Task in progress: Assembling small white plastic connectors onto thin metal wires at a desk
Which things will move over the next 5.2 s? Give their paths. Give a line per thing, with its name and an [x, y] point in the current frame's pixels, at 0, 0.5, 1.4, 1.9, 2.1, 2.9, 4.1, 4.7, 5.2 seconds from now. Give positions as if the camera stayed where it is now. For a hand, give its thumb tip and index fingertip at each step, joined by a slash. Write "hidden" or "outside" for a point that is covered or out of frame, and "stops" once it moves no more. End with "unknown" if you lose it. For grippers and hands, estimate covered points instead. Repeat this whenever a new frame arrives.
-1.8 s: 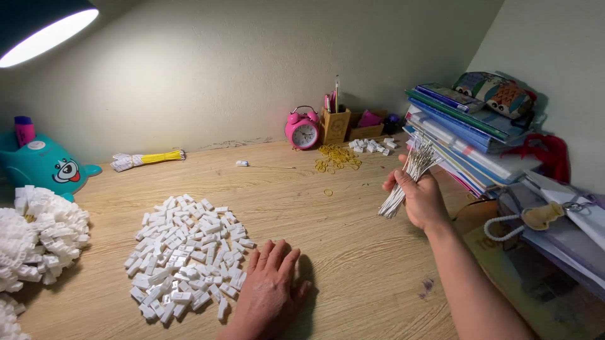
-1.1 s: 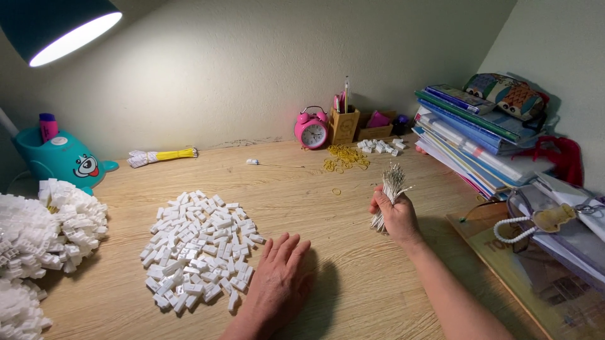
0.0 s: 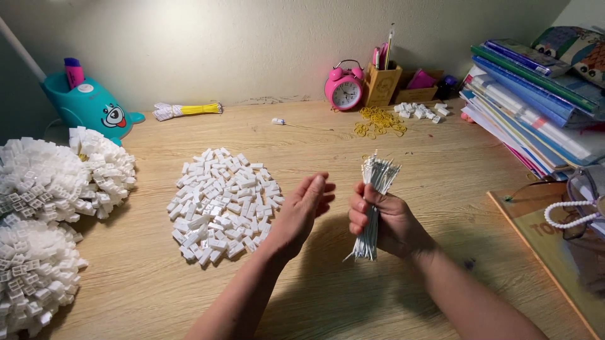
thick bundle of white wires: [372, 206] [402, 189] [391, 199] [364, 226] [363, 225] [362, 222] [409, 189] [424, 204] [424, 204]
thin bundle of white wires: hidden hidden hidden hidden hidden [339, 217] [333, 214] [331, 215] [325, 208]
left hand: [319, 176]/[326, 172] [368, 234]/[369, 242] [373, 232]/[346, 238] [351, 200]/[345, 225] [344, 201]/[345, 208] [340, 200]/[341, 214] [324, 191]/[329, 193] [322, 191]/[330, 196] [315, 186]/[324, 191]
right hand: [367, 187]/[353, 187] [405, 169]/[398, 169] [381, 181]/[377, 181] [355, 212]/[340, 236] [354, 204]/[341, 228] [349, 206]/[335, 199] [401, 195]/[417, 187] [371, 156]/[374, 157] [371, 139]/[378, 143]

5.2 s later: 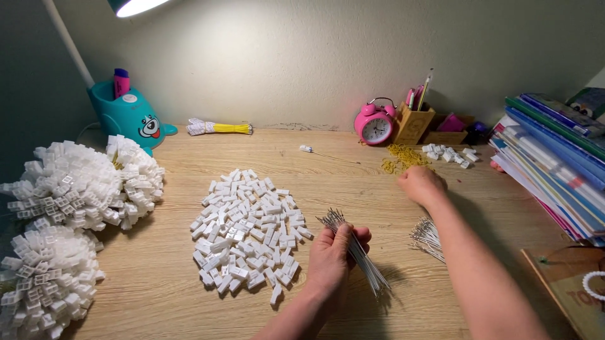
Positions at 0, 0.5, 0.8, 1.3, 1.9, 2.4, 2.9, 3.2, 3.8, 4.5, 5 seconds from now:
thin bundle of white wires: [354, 248] [350, 246] [348, 247] [351, 244] [333, 226] [342, 225] [348, 225] [349, 224] [351, 224] [351, 221] [350, 217]
left hand: [347, 224]/[355, 230] [341, 219]/[346, 226] [337, 224]/[350, 228] [362, 239]/[336, 220] [305, 252]/[295, 227] [308, 202]/[309, 201] [300, 199]/[301, 198] [293, 202]/[295, 198] [294, 211]/[294, 208] [306, 195]/[304, 188] [303, 196]/[303, 185]
right hand: [402, 178]/[410, 185] [336, 220]/[334, 233] [331, 227]/[323, 224] [339, 214]/[330, 212] [310, 201]/[314, 202] [315, 199]/[324, 205] [316, 201]/[323, 202] [319, 196]/[326, 203] [319, 194]/[329, 205] [321, 195]/[329, 202] [322, 194]/[329, 197]

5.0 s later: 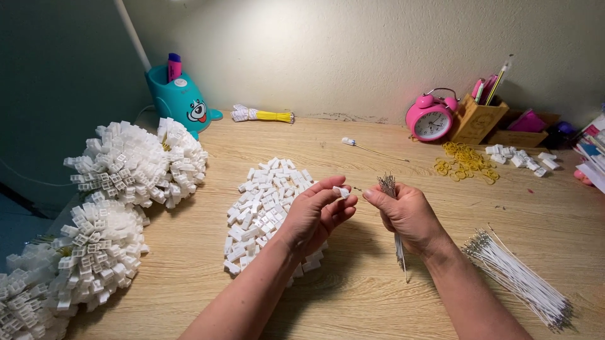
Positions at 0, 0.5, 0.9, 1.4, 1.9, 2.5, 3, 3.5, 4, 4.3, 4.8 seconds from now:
thin bundle of white wires: [393, 220] [398, 219] [406, 217] [402, 212] [397, 207] [391, 204] [388, 204] [457, 200] [395, 202] [399, 204] [383, 226]
white plastic connector: [342, 192] [347, 189] [352, 192] [352, 194] [354, 197] [355, 197] [355, 199] [345, 195] [341, 206] stops
left hand: [343, 193]/[343, 181] [348, 196]/[351, 179] [345, 193]/[352, 186] [345, 194]/[353, 186] [348, 194]/[351, 191] [349, 193]/[352, 190] [349, 195]/[352, 191] [341, 193]/[342, 190] [331, 199]/[336, 185] [334, 242]/[331, 245] [330, 247]/[325, 245]
right hand: [364, 191]/[371, 196] [367, 195]/[375, 196] [374, 195]/[382, 196] [370, 201]/[376, 202] [366, 203]/[370, 204] [367, 204]/[371, 208] [366, 204]/[368, 209] [428, 175]/[438, 191] [387, 182]/[379, 185] [393, 175]/[389, 179] [370, 190]/[367, 204]

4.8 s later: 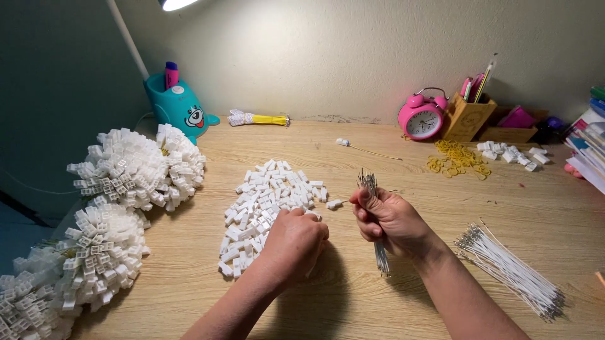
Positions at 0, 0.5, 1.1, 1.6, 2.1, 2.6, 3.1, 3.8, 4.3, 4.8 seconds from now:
thin bundle of white wires: [374, 222] [369, 229] [371, 228] [372, 220] [376, 219] [378, 215] [379, 203] [377, 201] [372, 203] [369, 205]
white plastic connector: hidden hidden [328, 226] [326, 210] [330, 204] [335, 204] [337, 202] [337, 203] [339, 206] [342, 208]
left hand: [325, 244]/[320, 243] [320, 215]/[326, 204] [341, 207]/[339, 207] [320, 193]/[332, 197] [334, 210]/[333, 190] [338, 208]/[340, 195] [330, 197]/[340, 198] [330, 199]/[339, 196] [331, 200]/[339, 199] [336, 202]/[343, 202]
right hand: [361, 187]/[358, 201] [350, 204]/[350, 214] [343, 210]/[349, 217] [349, 202]/[352, 205] [352, 199]/[356, 202] [353, 200]/[357, 204] [361, 204]/[363, 205] [362, 206]/[363, 211] [358, 208]/[366, 213] [356, 213]/[360, 215]

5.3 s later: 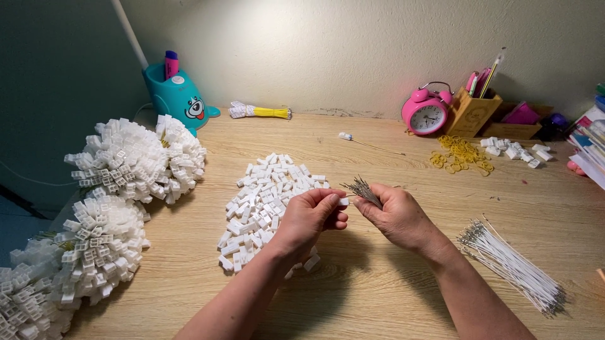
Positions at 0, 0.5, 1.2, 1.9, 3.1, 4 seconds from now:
thin bundle of white wires: [372, 198] [370, 197] [375, 195] [379, 200] [389, 199] [386, 194]
white plastic connector: [343, 201] [341, 199] [339, 183] stops
right hand: [363, 205]/[364, 210] [357, 199]/[361, 210] [359, 195]/[365, 212] [355, 189]/[364, 209] [362, 191]/[365, 192] [364, 201]/[368, 205]

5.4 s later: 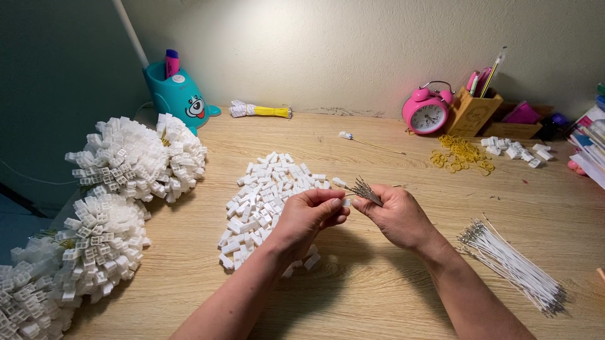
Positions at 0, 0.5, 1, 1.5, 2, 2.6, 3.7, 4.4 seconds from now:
thin bundle of white wires: [372, 196] [372, 194] [393, 183] [421, 167] [379, 213] [377, 203] [385, 214] [381, 219]
left hand: [342, 201]/[344, 193] [337, 202]/[334, 185] [326, 240]/[322, 226] [341, 212]/[335, 180] [305, 204]/[303, 198] [337, 200]/[335, 194] [338, 216]/[341, 203] [341, 221]/[343, 207]
right hand: [360, 202]/[364, 213] [361, 194]/[360, 204] [382, 178]/[381, 192] [404, 161]/[400, 168] [360, 187]/[361, 197] [357, 199]/[360, 213] [374, 222]/[375, 228] [367, 222]/[374, 236]

